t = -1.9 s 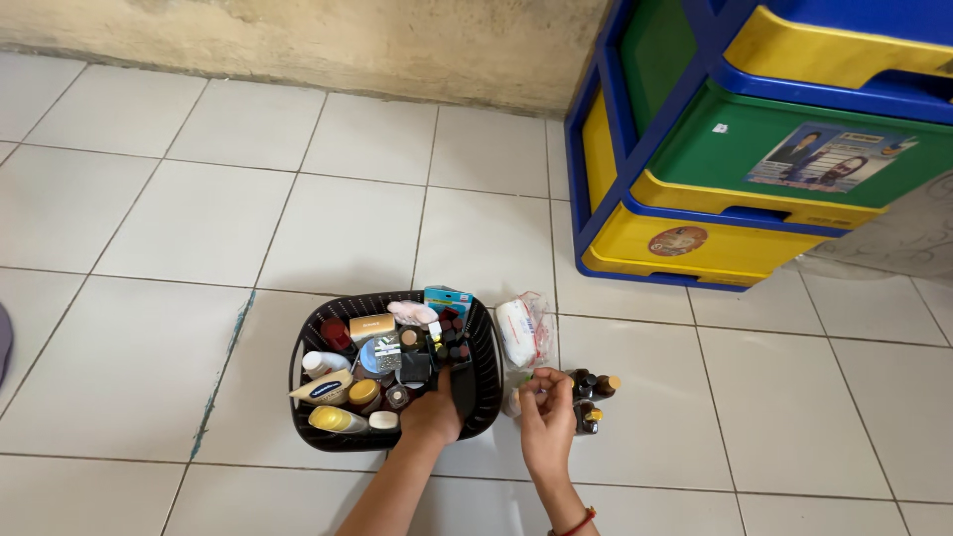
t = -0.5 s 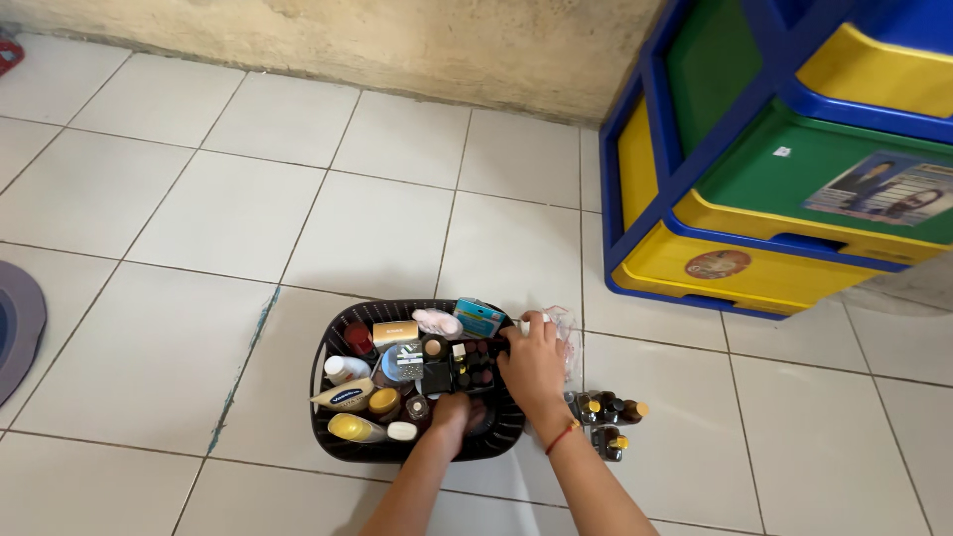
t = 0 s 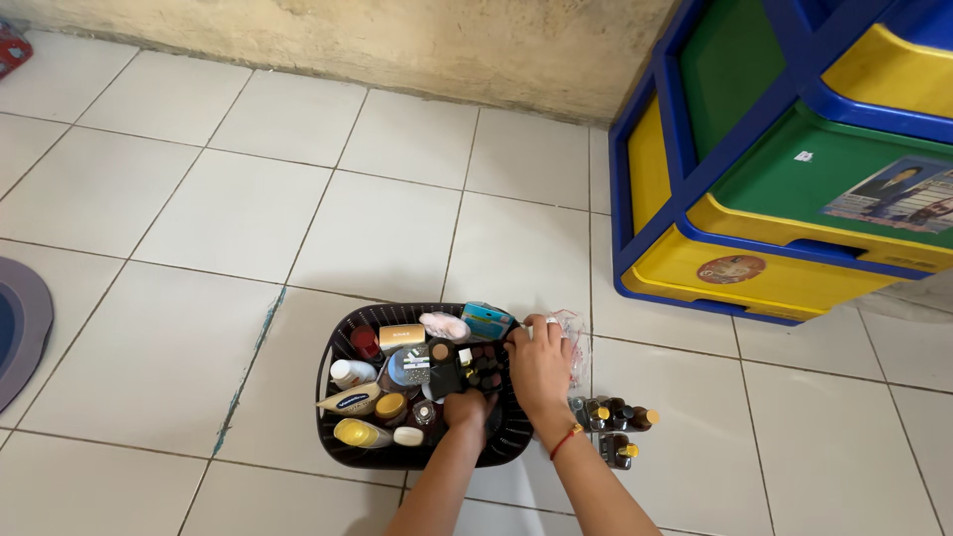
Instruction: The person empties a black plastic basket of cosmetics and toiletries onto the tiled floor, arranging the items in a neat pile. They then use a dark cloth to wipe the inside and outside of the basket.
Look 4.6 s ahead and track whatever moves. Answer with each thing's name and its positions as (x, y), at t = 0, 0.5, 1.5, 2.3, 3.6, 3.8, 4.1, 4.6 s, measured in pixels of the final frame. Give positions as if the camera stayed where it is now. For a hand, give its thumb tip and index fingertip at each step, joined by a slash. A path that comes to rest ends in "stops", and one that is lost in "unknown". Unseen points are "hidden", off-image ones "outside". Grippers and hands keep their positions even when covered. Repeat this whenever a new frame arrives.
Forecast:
red lipstick tube: hidden (503, 330) (687, 284) (820, 455) (744, 498) (741, 491) (741, 494) (737, 487)
teal holder of lipsticks: (479, 368) (478, 363) (522, 348) (713, 503) (681, 450) (687, 450) stops
left hand: (475, 388)/(480, 384) (470, 384)/(479, 387) (504, 360)/(515, 346) (693, 502)/(700, 508) (677, 502)/(684, 463) stops
right hand: (508, 344)/(514, 336) (525, 330)/(532, 324) (741, 259)/(739, 257) (881, 458)/(869, 453) (770, 506)/(775, 505) (756, 498)/(769, 503) (735, 492)/(753, 499) (731, 497)/(754, 502)

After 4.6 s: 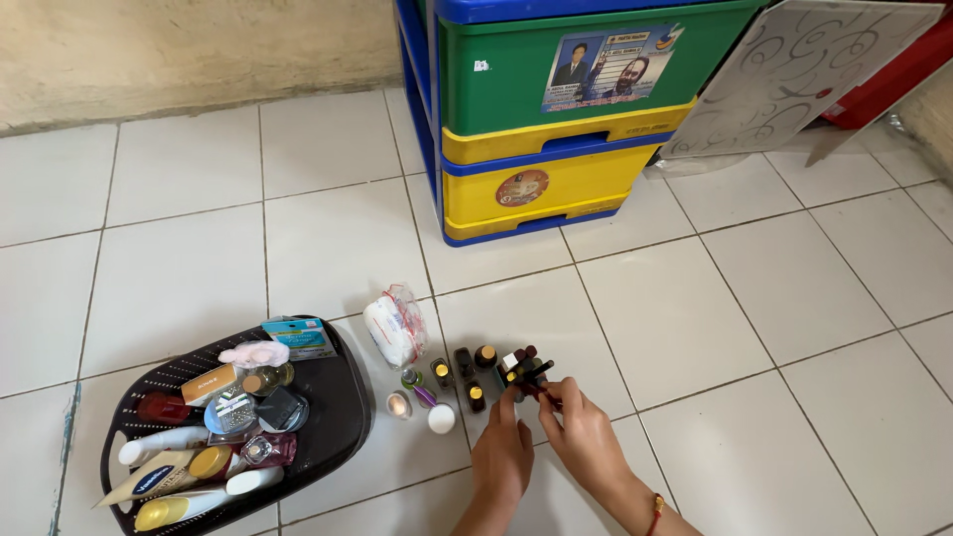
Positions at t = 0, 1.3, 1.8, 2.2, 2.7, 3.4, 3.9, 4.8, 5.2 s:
teal holder of lipsticks: (521, 372) (520, 374) (517, 373) (511, 354) (505, 317) stops
black square compact: (278, 409) (278, 409) (278, 409) (278, 409) (278, 409) hidden hidden (358, 394) (445, 389)
left hand: (519, 422)/(510, 388) (528, 424)/(523, 410) (397, 404)/(396, 393) (357, 453)/(356, 440) (307, 440)/(305, 421) (290, 403)/(294, 393) (293, 411)/(296, 400) (366, 410)/(339, 364) (354, 406)/(341, 376)
right hand: (541, 403)/(558, 398) (532, 374)/(542, 379) (522, 400)/(561, 346) (505, 366)/(538, 344) (525, 333)/(550, 307) (491, 345)/(507, 315) (468, 368)/(471, 341) (360, 375)/(359, 360) (442, 395)/(442, 366)

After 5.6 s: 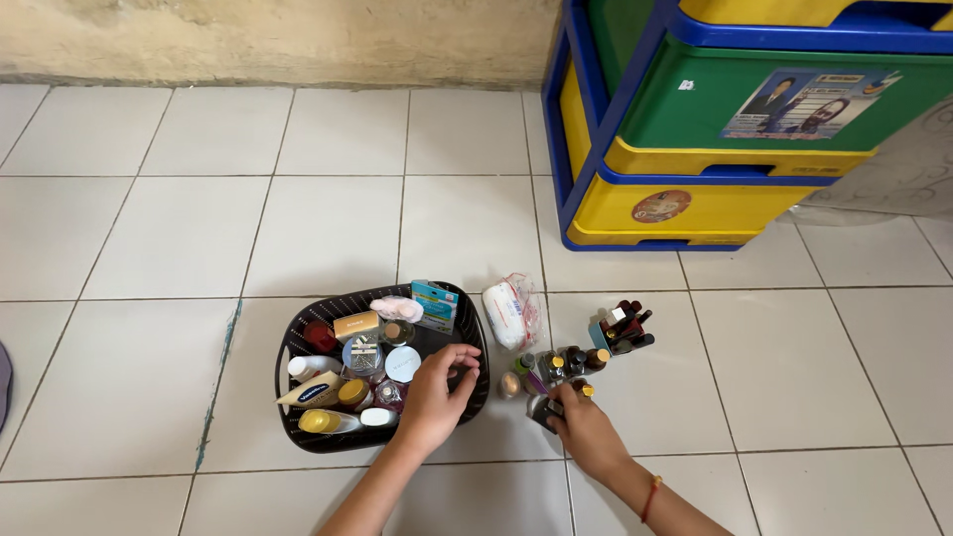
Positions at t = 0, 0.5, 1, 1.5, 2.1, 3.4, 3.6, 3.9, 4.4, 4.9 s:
round white-lidded jar: (402, 363) (402, 363) (402, 363) (412, 358) (473, 367) (618, 390) (618, 390) (618, 390) (619, 384) (623, 379)
pink fabric accessory: (396, 308) (396, 308) (396, 308) (396, 308) (396, 308) (396, 308) (396, 308) (396, 308) (414, 312) (460, 306)
left hand: (476, 372)/(475, 355) (428, 342)/(418, 346) (438, 368)/(405, 373) (408, 372)/(399, 357) (484, 393)/(447, 348) (541, 410)/(542, 404) (506, 382)/(502, 372) (441, 342)/(432, 327) (401, 317)/(405, 305) (430, 304)/(426, 301)
right hand: (551, 420)/(556, 397) (562, 405)/(561, 383) (557, 402)/(559, 372) (561, 409)/(561, 375) (552, 397)/(556, 369) (625, 392)/(631, 398) (626, 393)/(627, 397) (624, 393)/(629, 396) (621, 393)/(617, 395) (632, 383)/(647, 377)

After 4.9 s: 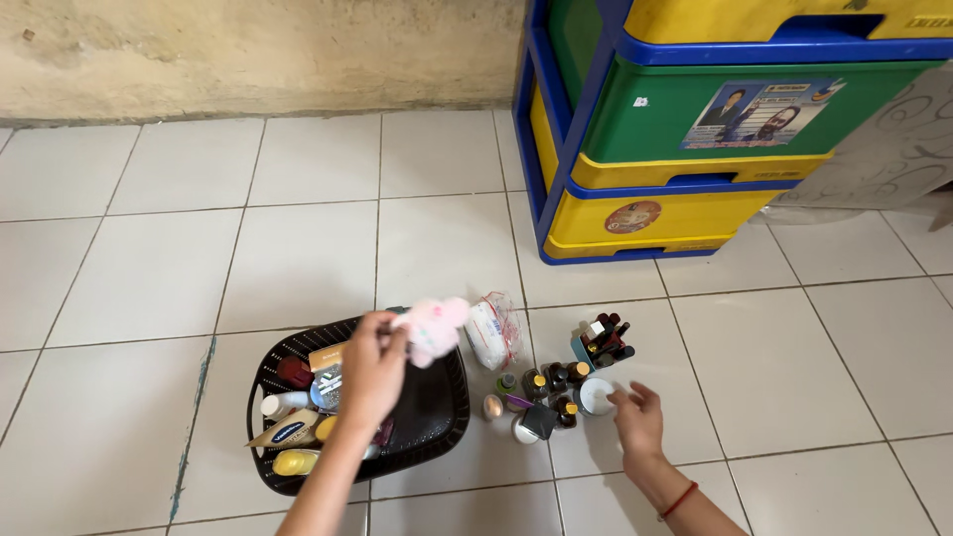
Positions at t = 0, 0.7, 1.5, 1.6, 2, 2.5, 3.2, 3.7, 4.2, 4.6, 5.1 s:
pink fabric accessory: (432, 328) (530, 327) (544, 335) (543, 335) (553, 332) (553, 332) hidden hidden hidden hidden hidden
blue and white flat packet: (411, 327) (411, 327) (416, 330) (415, 335) (428, 346) (481, 330) (545, 325) (533, 322) stops
glass bottle with wooden cap: (374, 356) (374, 356) (374, 356) (374, 356) (374, 356) (374, 356) (374, 356) (374, 349) (376, 351) (406, 329) (526, 349)
left hand: (403, 327)/(400, 323) (476, 354)/(465, 335) (398, 360)/(404, 357) (401, 355)/(406, 351) (412, 332)/(413, 325) (433, 310)/(420, 288) (359, 319)/(356, 300) (371, 349)/(364, 328) (372, 350)/(368, 338) (406, 330)/(404, 314) (522, 343)/(520, 316)
right hand: (614, 395)/(629, 387) (553, 328)/(554, 328) (544, 338)/(546, 325) (539, 340)/(541, 328) (506, 363)/(506, 346) (527, 352)/(521, 349) (566, 334)/(564, 338) (559, 342)/(573, 330) (553, 350)/(545, 345) (521, 352)/(517, 342) (512, 366)/(522, 318)

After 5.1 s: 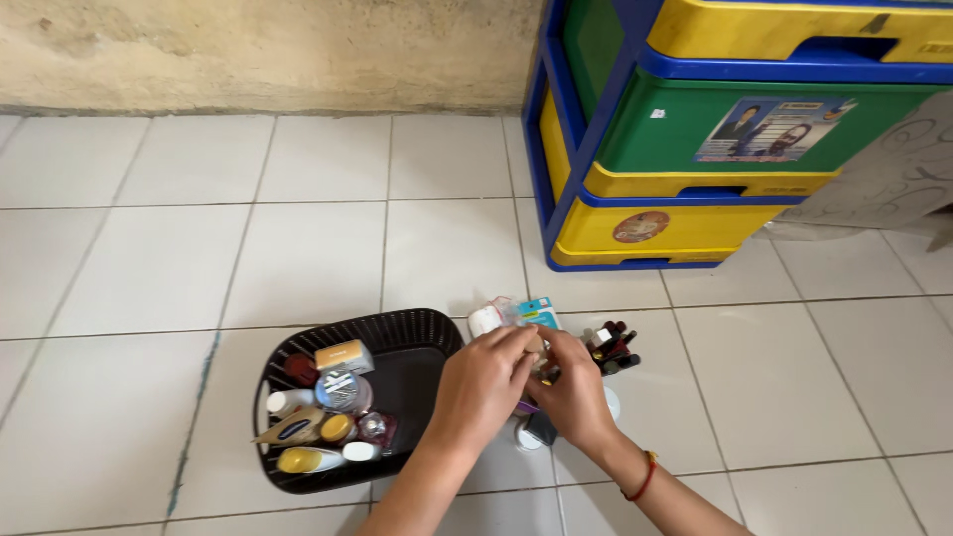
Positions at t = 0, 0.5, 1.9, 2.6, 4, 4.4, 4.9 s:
glass bottle with wooden cap: (539, 357) (652, 402) (631, 388) stops
clear box of metal clips: (340, 387) (340, 387) hidden (498, 366) (606, 401) stops
tan rectangular box: (344, 357) (344, 357) (344, 357) (344, 357) (344, 357) (352, 354) (363, 346)
left hand: (535, 352)/(534, 325) (491, 383)/(493, 360) (357, 382)/(320, 373) (508, 391)/(480, 314) (452, 374)/(446, 359) (356, 387)/(345, 371) (342, 375)/(360, 369)
right hand: (522, 374)/(533, 326) (640, 407)/(665, 391) (566, 391)/(585, 363) (534, 394)/(523, 381) (617, 410)/(617, 407) (625, 411)/(630, 402) (621, 404)/(625, 396)

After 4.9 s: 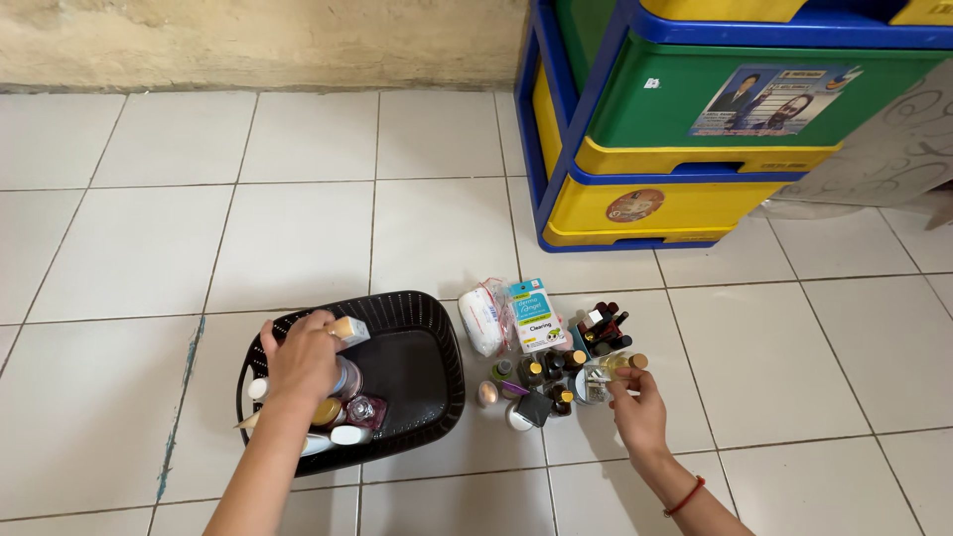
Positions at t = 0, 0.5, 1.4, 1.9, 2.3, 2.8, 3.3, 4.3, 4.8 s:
tan rectangular box: (347, 331) (473, 362) (670, 334) (651, 339) stops
blue-lidded jar: (324, 378) (324, 378) (324, 378) (324, 378) (334, 372) (346, 366) (511, 367) (652, 416) (604, 381)
left hand: (327, 360)/(346, 354) (437, 386)/(460, 389) (493, 435)/(503, 396) (452, 395)/(458, 360) (345, 384)/(336, 360) (358, 383)/(330, 353) (525, 399)/(491, 338) (562, 443)/(559, 398) (562, 471)/(573, 437)
right hand: (613, 383)/(617, 375) (532, 401)/(538, 351) (671, 341)/(687, 337) (652, 351)/(669, 346) (653, 358)/(667, 348) (676, 345)/(704, 332) (551, 423)/(554, 343) (630, 437)/(655, 401) (582, 398)/(612, 370)

